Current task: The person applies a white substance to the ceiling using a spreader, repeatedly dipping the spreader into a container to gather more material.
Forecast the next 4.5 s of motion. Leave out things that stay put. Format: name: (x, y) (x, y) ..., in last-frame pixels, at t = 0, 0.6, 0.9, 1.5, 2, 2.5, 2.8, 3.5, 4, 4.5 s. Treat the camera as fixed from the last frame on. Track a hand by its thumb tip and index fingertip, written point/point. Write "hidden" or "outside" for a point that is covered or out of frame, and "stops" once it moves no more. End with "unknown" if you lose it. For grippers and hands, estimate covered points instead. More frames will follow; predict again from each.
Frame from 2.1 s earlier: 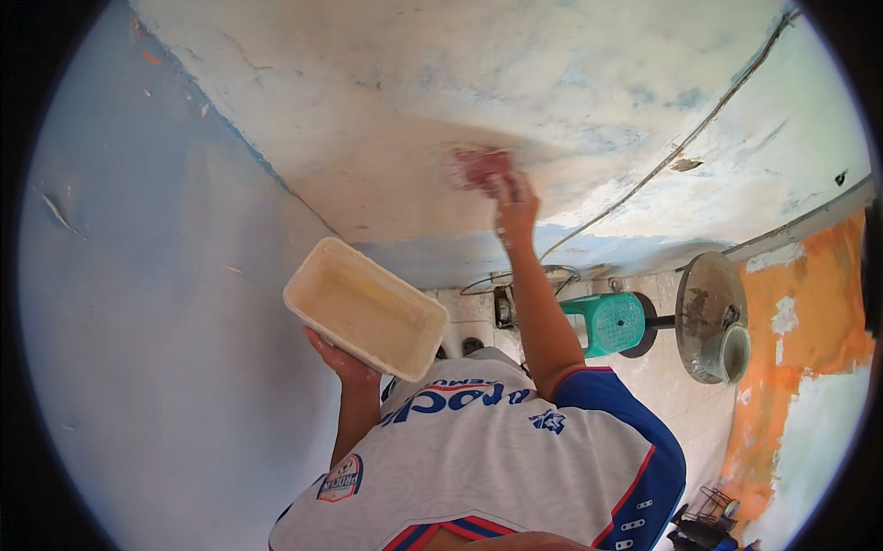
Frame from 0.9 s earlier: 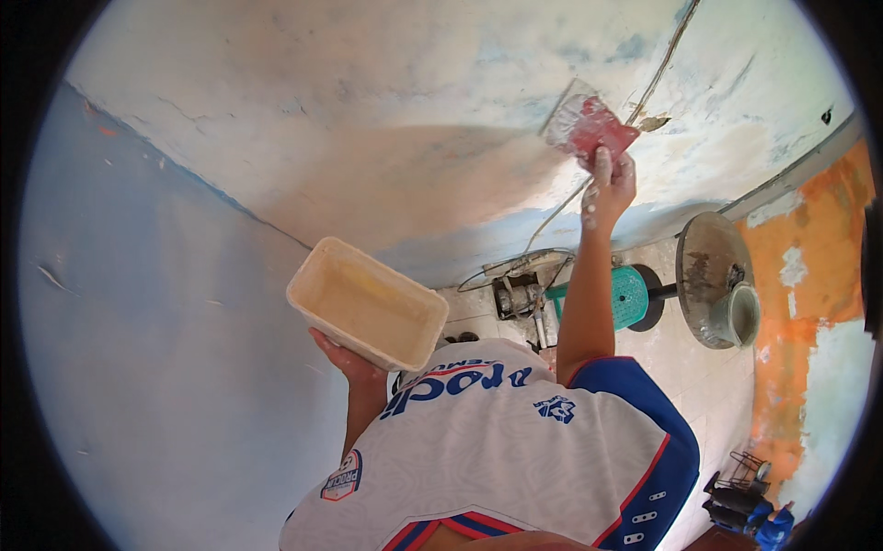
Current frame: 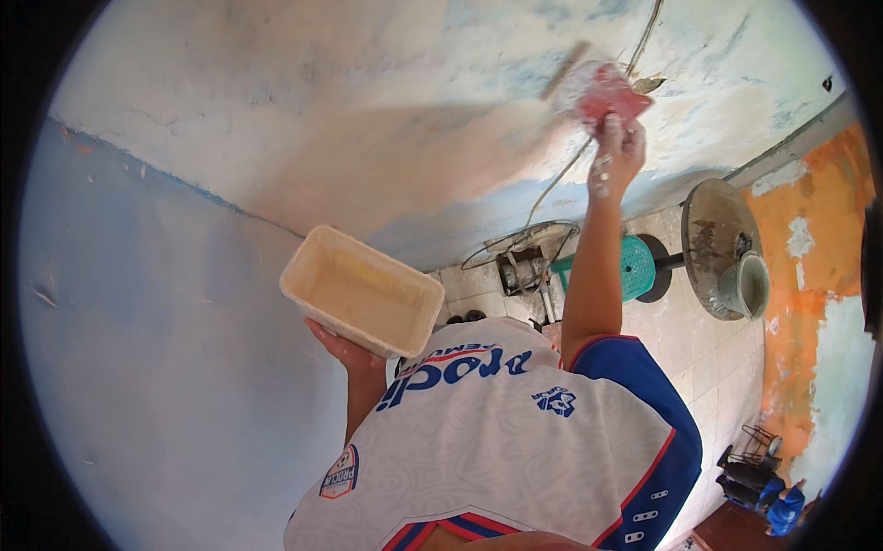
cream rectangular plastic container: (362, 292) (363, 283) (360, 287) (367, 283) (374, 287) (366, 266) (381, 277) (383, 285) (381, 286) (383, 269)
red plastic putty spreader: (603, 96) (541, 104) (595, 104) (583, 91) (602, 103) (628, 113) (557, 96) (544, 92) (602, 131) (626, 94)
left hand: (307, 319)/(326, 282) (307, 311)/(328, 276) (307, 314)/(326, 279) (311, 307)/(332, 271) (317, 311)/(338, 275) (304, 296)/(328, 253) (317, 303)/(340, 266) (321, 308)/(346, 273) (319, 308)/(345, 274) (319, 282)/(350, 252)
right hand: (601, 114)/(600, 108) (568, 114)/(569, 108) (602, 122)/(601, 120) (600, 104)/(599, 99) (615, 117)/(615, 112) (623, 139)/(628, 134) (545, 132)/(549, 122) (525, 126)/(531, 117) (595, 153)/(602, 151) (632, 109)/(638, 102)

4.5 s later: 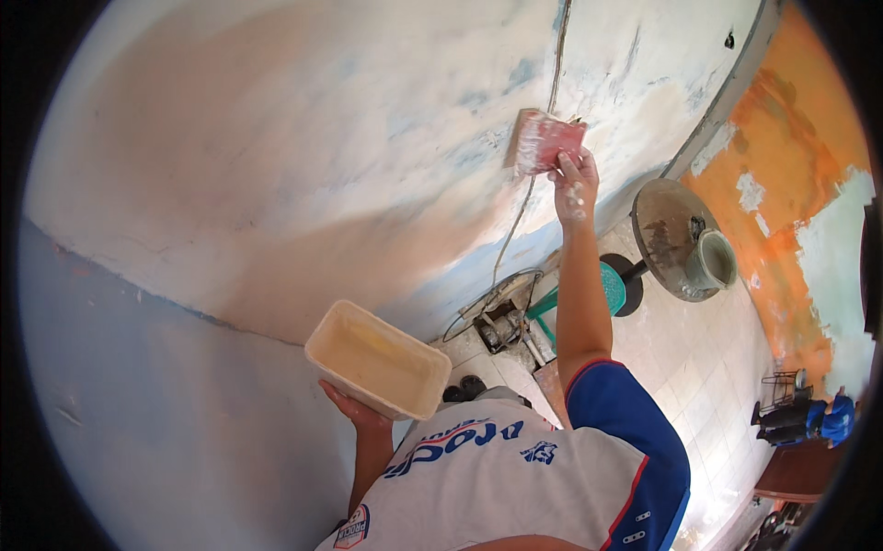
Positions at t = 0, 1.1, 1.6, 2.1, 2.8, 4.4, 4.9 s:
cream rectangular plastic container: (377, 360) (390, 357) (403, 363) (395, 363) (454, 358) (427, 357) hidden
red plastic putty spreader: (549, 145) (539, 159) (513, 173) (520, 164) (516, 153) (558, 145) (515, 294)
left hand: (322, 383)/(342, 350) (344, 350)/(365, 325) (364, 349)/(386, 328) (369, 343)/(390, 318) (417, 361)/(427, 330) (382, 366)/(397, 340) unknown
right hand: (557, 157)/(561, 148) (548, 173)/(556, 164) (536, 178)/(544, 172) (537, 172)/(543, 163) (541, 146)/(542, 133) (571, 164)/(578, 156) (524, 305)/(533, 304)

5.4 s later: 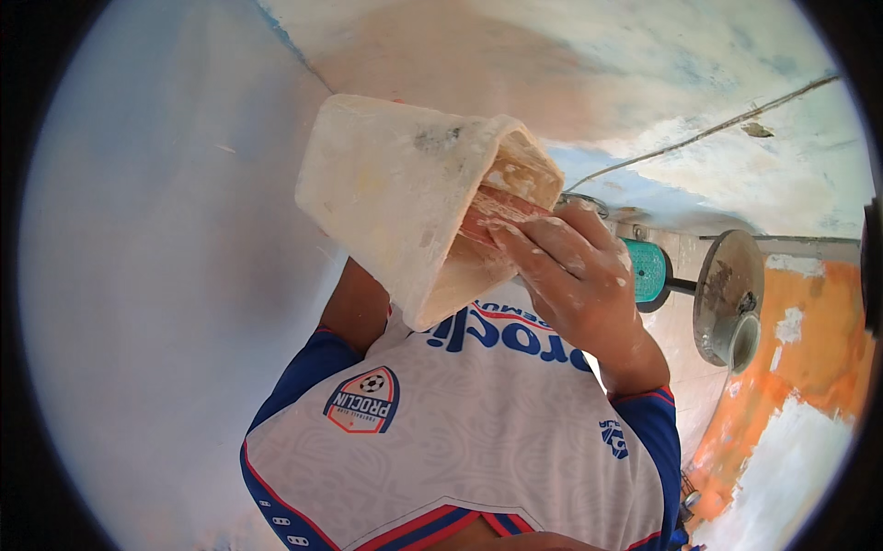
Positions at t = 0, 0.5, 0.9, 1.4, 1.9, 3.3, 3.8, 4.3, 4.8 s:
cream rectangular plastic container: hidden hidden hidden (442, 148) (438, 147) (406, 185) (421, 186) (423, 182) (460, 159)
red plastic putty spreader: (497, 220) (475, 201) (462, 195) (496, 190) (515, 198) (624, 84) (649, 88) (556, 128) (558, 190)
right hand: (523, 261)/(502, 228) (494, 253)/(469, 217) (503, 253)/(476, 216) (529, 239)/(521, 216) (540, 233)/(540, 221) (642, 105)/(647, 101) (660, 109)/(663, 106) (584, 143)/(591, 137) (600, 201)/(612, 187)

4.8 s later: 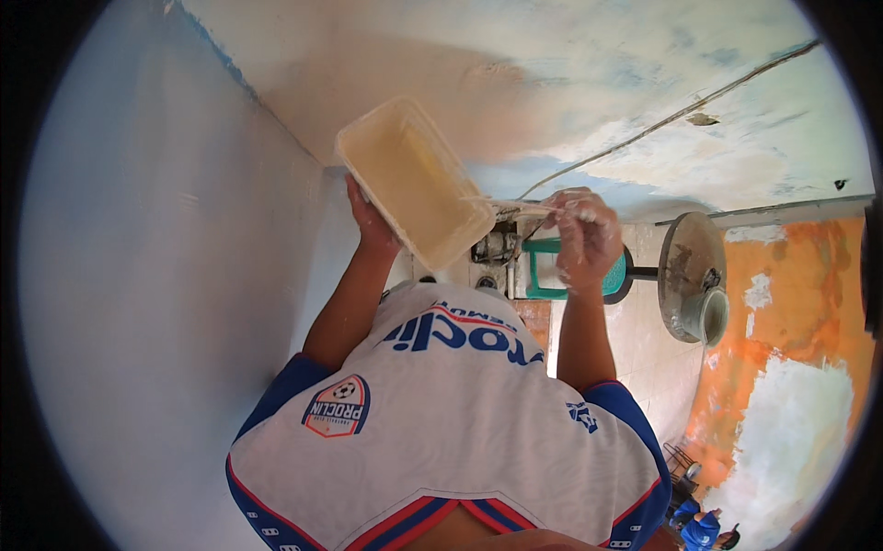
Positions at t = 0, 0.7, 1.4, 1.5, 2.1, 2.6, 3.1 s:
cream rectangular plastic container: (415, 183) (423, 188) (411, 199) (403, 206) hidden hidden hidden
red plastic putty spreader: (513, 207) (526, 195) (542, 113) (511, 103) (560, 94) (620, 107) (589, 104)
left hand: (344, 178)/(385, 148) (346, 180)/(393, 154) (342, 202)/(381, 178) (336, 205)/(374, 180) unknown
right hand: (554, 212)/(565, 197) (563, 192)/(560, 169) (560, 123)/(562, 114) (539, 116)/(540, 106) (576, 110)/(581, 103) (617, 124)/(621, 118) (587, 117)/(591, 109)

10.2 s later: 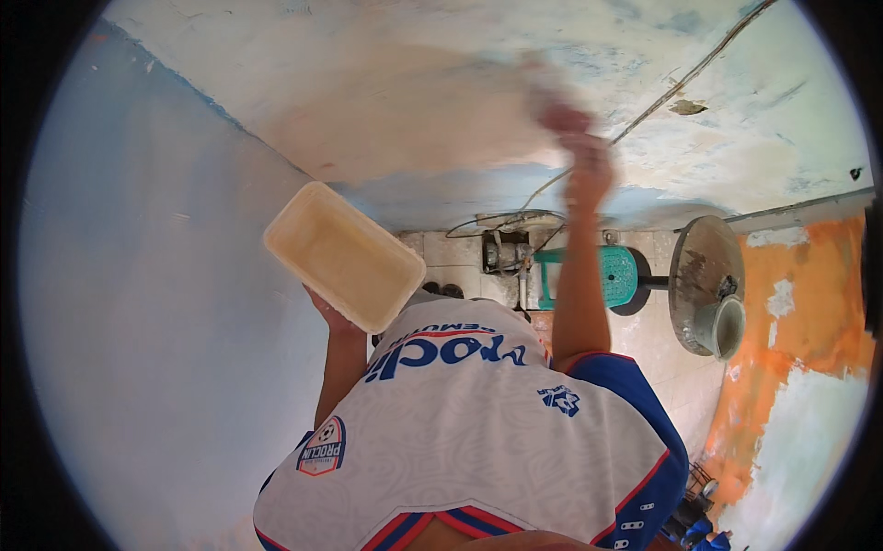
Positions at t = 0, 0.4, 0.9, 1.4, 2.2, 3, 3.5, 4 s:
red plastic putty spreader: (556, 105) (596, 84) (413, 113) (415, 123) (477, 91) (636, 91) (513, 94) (410, 133)
right hand: (569, 140)/(567, 136) (614, 105)/(614, 104) (437, 123)/(442, 124) (447, 133)/(449, 130) (497, 110)/(500, 112) (642, 118)/(643, 129) (527, 111)/(533, 116) (432, 145)/(438, 143)

